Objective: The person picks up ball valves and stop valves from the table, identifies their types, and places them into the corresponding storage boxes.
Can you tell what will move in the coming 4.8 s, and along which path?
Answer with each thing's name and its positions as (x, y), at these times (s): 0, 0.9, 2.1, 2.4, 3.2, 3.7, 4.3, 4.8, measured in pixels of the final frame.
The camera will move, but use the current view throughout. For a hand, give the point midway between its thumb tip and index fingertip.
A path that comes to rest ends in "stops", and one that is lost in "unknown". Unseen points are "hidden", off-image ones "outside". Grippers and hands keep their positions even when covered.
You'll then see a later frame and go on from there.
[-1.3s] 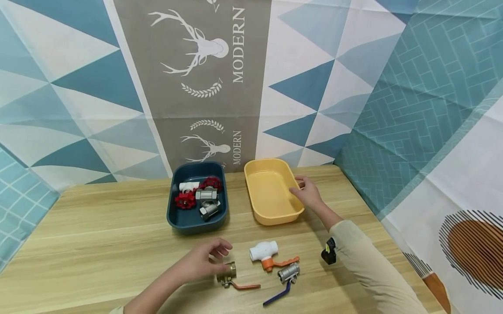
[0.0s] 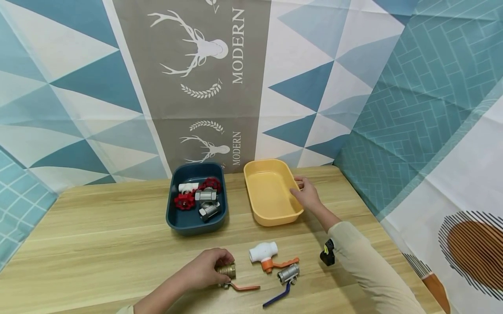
brass ball valve with orange lever: (229, 274) (230, 274) (226, 258) (226, 253) (231, 238) (233, 231) (234, 229) (236, 225)
left hand: (227, 277) (228, 277) (224, 259) (223, 252) (228, 238) (230, 232) (232, 229) (235, 225)

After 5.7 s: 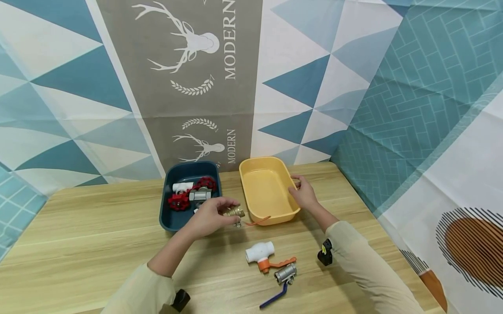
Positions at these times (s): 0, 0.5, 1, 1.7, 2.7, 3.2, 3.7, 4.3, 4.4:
brass ball valve with orange lever: (237, 215) (239, 209) (241, 206) (241, 203) (246, 199) (248, 196) (251, 194) stops
left hand: (235, 213) (237, 208) (240, 205) (240, 202) (243, 197) (246, 195) (250, 193) stops

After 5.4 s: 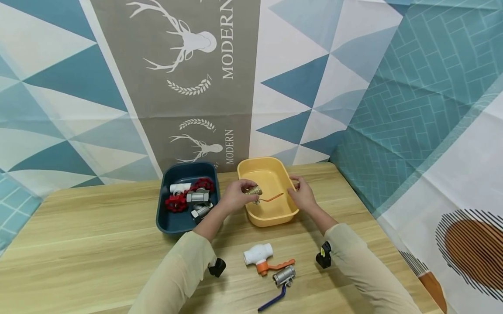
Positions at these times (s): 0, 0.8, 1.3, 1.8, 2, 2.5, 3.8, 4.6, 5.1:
brass ball valve with orange lever: (255, 194) (259, 194) (261, 194) (263, 196) (264, 196) (268, 200) (270, 205) (269, 205) (266, 206)
left hand: (253, 192) (257, 192) (260, 193) (262, 195) (263, 196) (266, 200) (267, 205) (266, 203) (265, 196)

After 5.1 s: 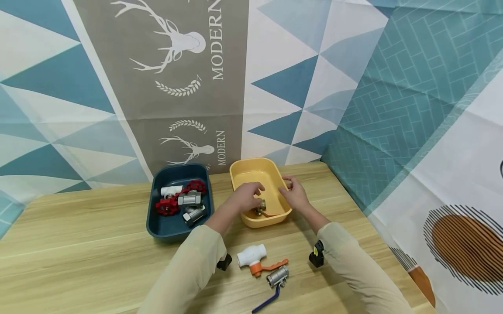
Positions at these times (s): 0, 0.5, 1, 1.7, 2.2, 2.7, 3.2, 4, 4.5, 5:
left hand: (258, 197) (245, 188) (235, 190) (233, 193) stops
right hand: (277, 183) (279, 184) (282, 184) (283, 185) (283, 188) (280, 191) (276, 196) (262, 209) (255, 219) (251, 230)

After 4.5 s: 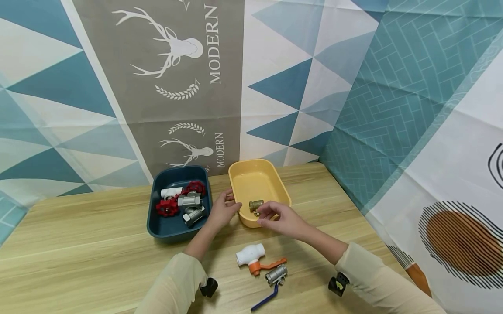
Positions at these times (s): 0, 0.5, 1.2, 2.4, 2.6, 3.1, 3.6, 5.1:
white plastic ball valve with orange handle: (252, 257) (252, 257) (252, 257) (252, 257) (252, 257) (251, 257) (251, 257) (255, 246)
right hand: (253, 219) (249, 229) (245, 243) (240, 260) (240, 260) (238, 259) (238, 260) (244, 248)

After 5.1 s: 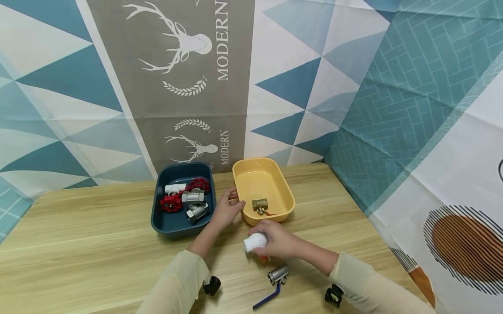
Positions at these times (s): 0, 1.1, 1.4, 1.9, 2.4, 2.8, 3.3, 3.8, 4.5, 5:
white plastic ball valve with orange handle: (258, 244) (264, 231) (265, 228) (266, 216) (268, 210) (268, 204) (268, 198) (266, 195) (264, 192) (262, 191)
right hand: (247, 246) (252, 234) (254, 229) (255, 217) (257, 212) (258, 205) (258, 199) (256, 196) (253, 193) (252, 191)

